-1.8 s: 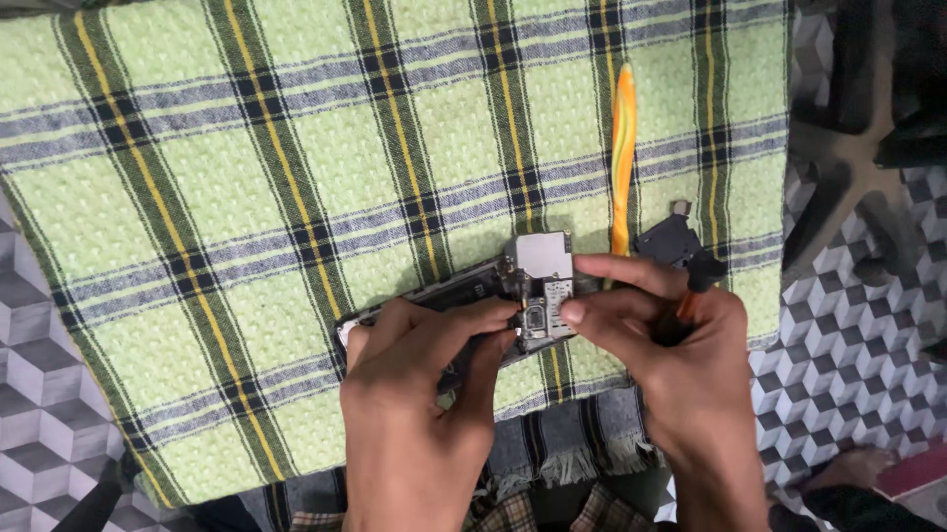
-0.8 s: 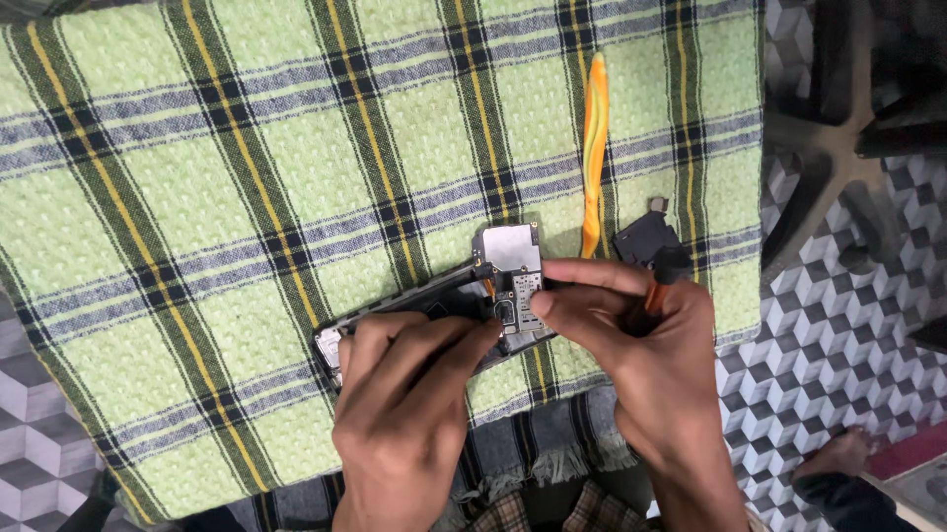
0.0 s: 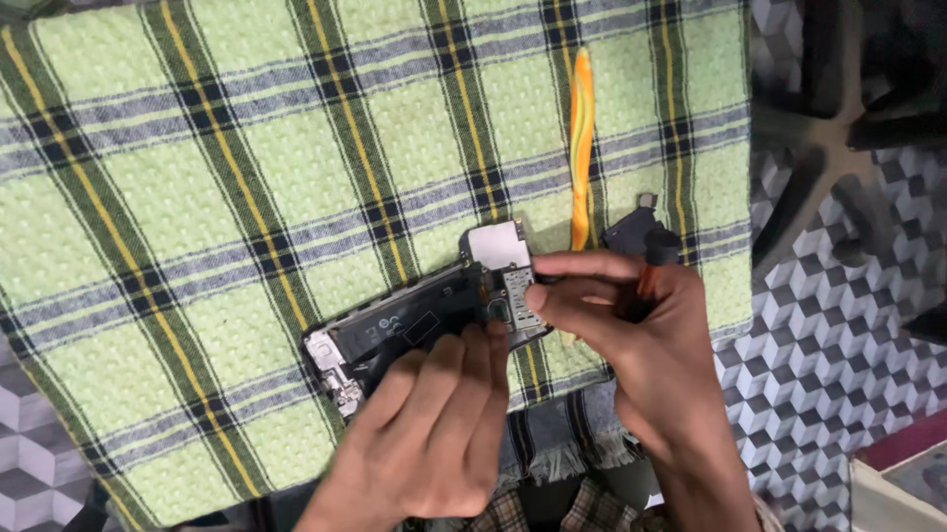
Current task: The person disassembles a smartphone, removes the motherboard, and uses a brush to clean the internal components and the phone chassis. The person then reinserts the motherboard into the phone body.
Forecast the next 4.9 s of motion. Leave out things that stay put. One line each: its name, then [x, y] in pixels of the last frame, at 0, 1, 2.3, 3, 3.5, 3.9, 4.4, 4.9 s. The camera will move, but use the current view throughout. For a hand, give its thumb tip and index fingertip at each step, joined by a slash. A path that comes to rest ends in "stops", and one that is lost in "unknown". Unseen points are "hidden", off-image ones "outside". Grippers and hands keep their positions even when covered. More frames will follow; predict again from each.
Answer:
phone motherboard: [505, 276] [509, 281] [507, 284] [515, 280] [512, 283] [509, 282] [539, 291] [540, 327]
opened smartphone body: [423, 332] [429, 334] [430, 322] [434, 325] [434, 320] [446, 336] [441, 313] [444, 307]
black and orange screwdriver: [648, 282] [649, 288] [652, 287] [656, 285] [653, 286] [652, 290] [682, 313] [681, 345]
left hand: [493, 336]/[489, 325] [480, 352]/[484, 335] [495, 365]/[491, 345] [501, 348]/[500, 328] [479, 363]/[485, 328] [475, 326]/[466, 306] [503, 361]/[492, 328] [494, 354]/[478, 322]
right hand: [543, 305]/[546, 269] [541, 311]/[546, 274] [543, 312]/[548, 272] [548, 310]/[549, 273] [546, 311]/[548, 272] [544, 314]/[550, 273] [577, 322]/[581, 284] [580, 360]/[581, 318]

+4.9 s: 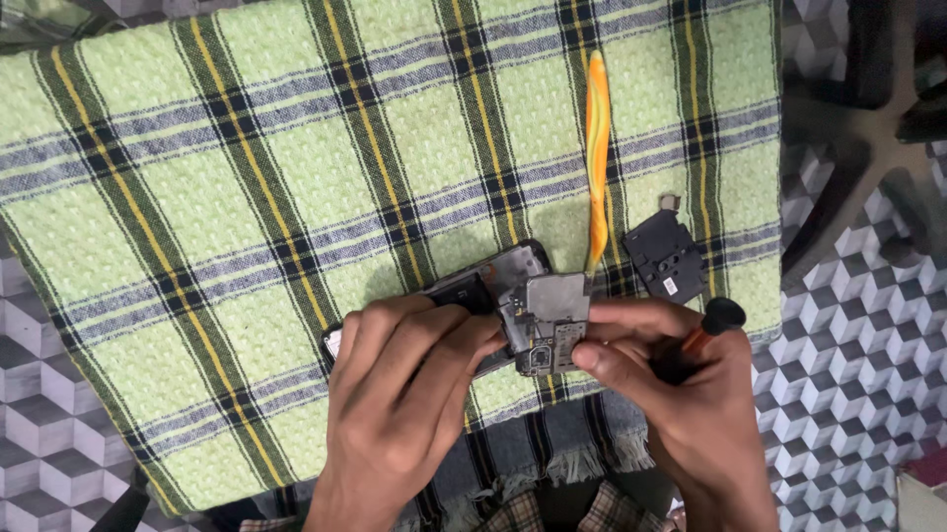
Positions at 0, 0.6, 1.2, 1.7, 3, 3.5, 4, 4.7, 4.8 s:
phone motherboard: [550, 322] [546, 326] [538, 326] [530, 335] [538, 403] [520, 419] [542, 411] [531, 325] [530, 320]
opened smartphone body: [451, 303] [449, 315] [445, 305] [443, 306] [456, 307] [447, 324] [447, 324] [442, 318] [434, 319]
black and orange screwdriver: [695, 343] [687, 341] [680, 341] [668, 349] [705, 471] [683, 485] [692, 401] [624, 442] [620, 441]
left hand: [500, 349]/[483, 318] [469, 353]/[483, 314] [492, 342]/[489, 324] [492, 351]/[496, 318] [481, 335]/[477, 319] [490, 435]/[467, 380] [511, 437]/[493, 382] [504, 347]/[480, 294] [505, 342]/[488, 300]
right hand: [591, 356]/[593, 313] [588, 353]/[587, 313] [574, 352]/[580, 312] [561, 366]/[565, 327] [560, 452]/[577, 442] [576, 413]/[582, 409] [604, 408]/[606, 387] [579, 352]/[585, 347] [577, 364]/[587, 348]

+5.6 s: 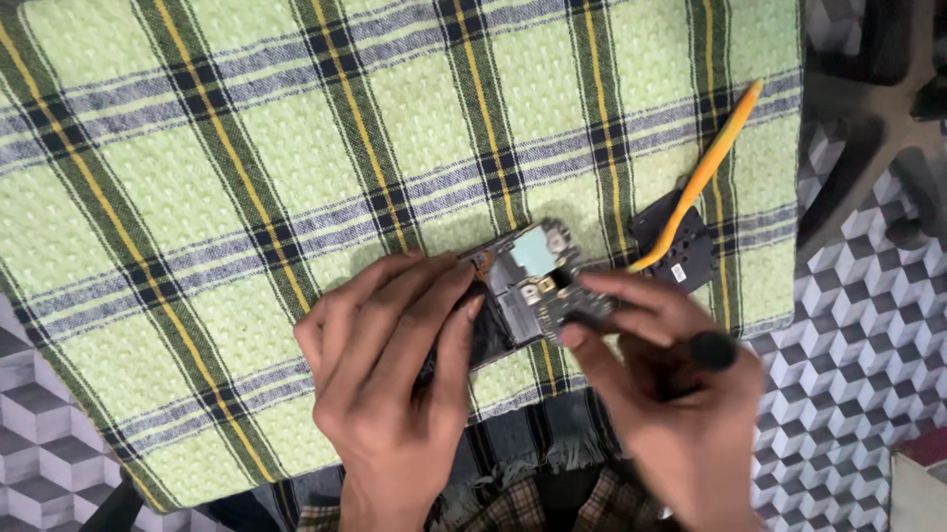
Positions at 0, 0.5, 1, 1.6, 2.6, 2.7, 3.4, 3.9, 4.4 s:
phone motherboard: [552, 281] [526, 290] stops
opened smartphone body: [471, 318] [468, 319] [442, 310] [445, 310] [436, 316] [437, 316] [436, 311] [436, 310] [468, 306]
black and orange screwdriver: [698, 359] [634, 388] [610, 386] [625, 373] [619, 330] [614, 333] [617, 339] [617, 338] [558, 416]
left hand: [473, 304]/[460, 276] [473, 307]/[463, 277] [507, 322]/[498, 289] [515, 322]/[507, 286] [468, 337]/[478, 295] [459, 347]/[481, 301] [457, 336]/[487, 299] [480, 325]/[483, 300] [474, 321]/[464, 290]
right hand: [574, 335]/[598, 276] [543, 342]/[574, 294] [555, 352]/[559, 294] [571, 336]/[568, 295] [544, 329]/[562, 285] [547, 328]/[559, 280] [556, 322]/[554, 280] [552, 323]/[555, 276] [548, 368]/[520, 332]

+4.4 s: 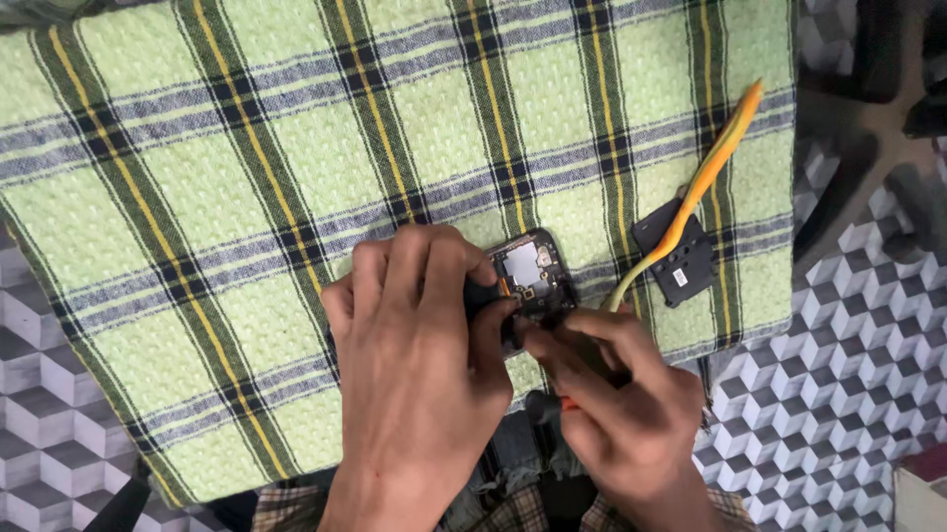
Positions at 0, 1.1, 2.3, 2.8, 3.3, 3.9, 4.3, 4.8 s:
opened smartphone body: [479, 301] [463, 297] [464, 323] [472, 323] [475, 321] [477, 318] [470, 312] [455, 308]
black and orange screwdriver: [568, 403] [608, 405] [594, 328] [701, 292] [687, 288] [670, 293] [601, 347] [620, 346]
left hand: [486, 312]/[478, 281] [480, 333]/[524, 289] [472, 309]/[465, 294] [478, 306]/[471, 291] [481, 304]/[470, 290] [479, 301]/[471, 287] [490, 314]/[477, 289] [511, 341]/[476, 323]
right hand: [557, 358]/[531, 322] [568, 355]/[547, 327] [549, 351]/[586, 295] [688, 293]/[629, 311] [710, 246]/[646, 268] [710, 252]/[617, 273] [559, 325]/[588, 288] [567, 313]/[595, 289]

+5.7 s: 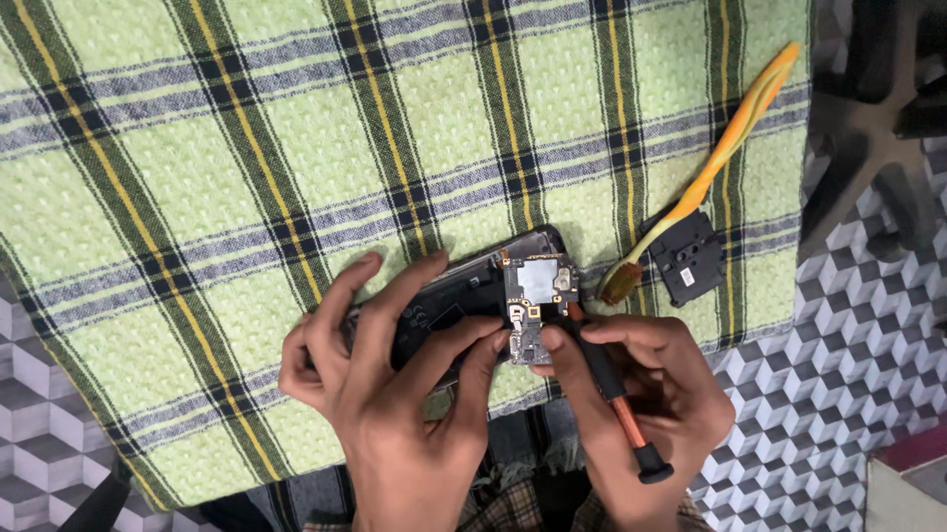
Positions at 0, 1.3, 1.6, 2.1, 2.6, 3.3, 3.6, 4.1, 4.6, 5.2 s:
phone motherboard: [537, 306] [534, 297] [536, 297] [543, 298] [546, 294] [545, 293] [541, 287] [552, 282] [608, 146] [616, 138]
opened smartphone body: [448, 313] [443, 314] [445, 319] [451, 316] [453, 316] [450, 315] [447, 318] [453, 313] [467, 316] [479, 333]
black and orange screwdriver: [608, 381] [613, 370] [618, 371] [627, 367] [642, 371] [635, 378] [628, 373] [639, 366] [704, 203] [859, 388]
left hand: [497, 340]/[486, 333] [514, 341]/[501, 345] [512, 343]/[508, 329] [513, 345]/[508, 326] [529, 338]/[518, 341] [523, 332]/[503, 317] [514, 333]/[503, 338] [508, 329]/[500, 335] [504, 345]/[503, 300] [514, 392]/[469, 274]
right hand: [559, 334]/[592, 327] [557, 328]/[589, 322] [558, 328]/[584, 325] [572, 327]/[599, 320] [584, 323]/[613, 320] [582, 319]/[615, 324] [582, 315]/[610, 319] [590, 305]/[615, 308] [657, 169]/[683, 163] [861, 316]/[818, 282]

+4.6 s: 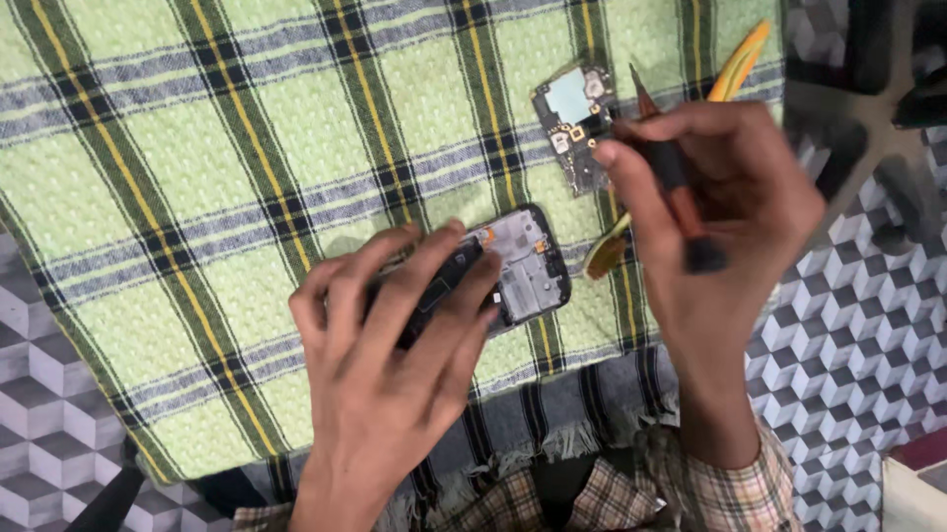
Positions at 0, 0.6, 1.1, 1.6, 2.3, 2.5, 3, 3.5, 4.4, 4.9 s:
opened smartphone body: [451, 291] [463, 307] [417, 314] [436, 328] [420, 335] [424, 329] [424, 315] [425, 321] [426, 316] [432, 317]
orange and yellow toothbrush: [735, 71] [735, 71] [725, 156] [553, 330] [531, 334] [515, 309] [515, 291] [507, 311] [533, 368] [594, 340]
black and orange screwdriver: [670, 174] [824, 342] [805, 208] [601, 383] [574, 395] [554, 381] [555, 355] [553, 380] [578, 432] [667, 388]
left hand: [488, 320]/[484, 274] [501, 368]/[449, 248] [383, 318]/[365, 269] [426, 317]/[421, 267] [491, 392]/[433, 271] [488, 396]/[438, 273] [495, 375]/[428, 266] [493, 371]/[438, 270] stops
right hand: [624, 144]/[649, 137] [819, 269]/[783, 244] [736, 175]/[728, 144] [575, 340]/[570, 304] [539, 364]/[539, 329] [532, 366]/[532, 332] [540, 366]/[534, 322] [546, 346]/[524, 314] [542, 390]/[534, 364] [633, 382]/[601, 336]

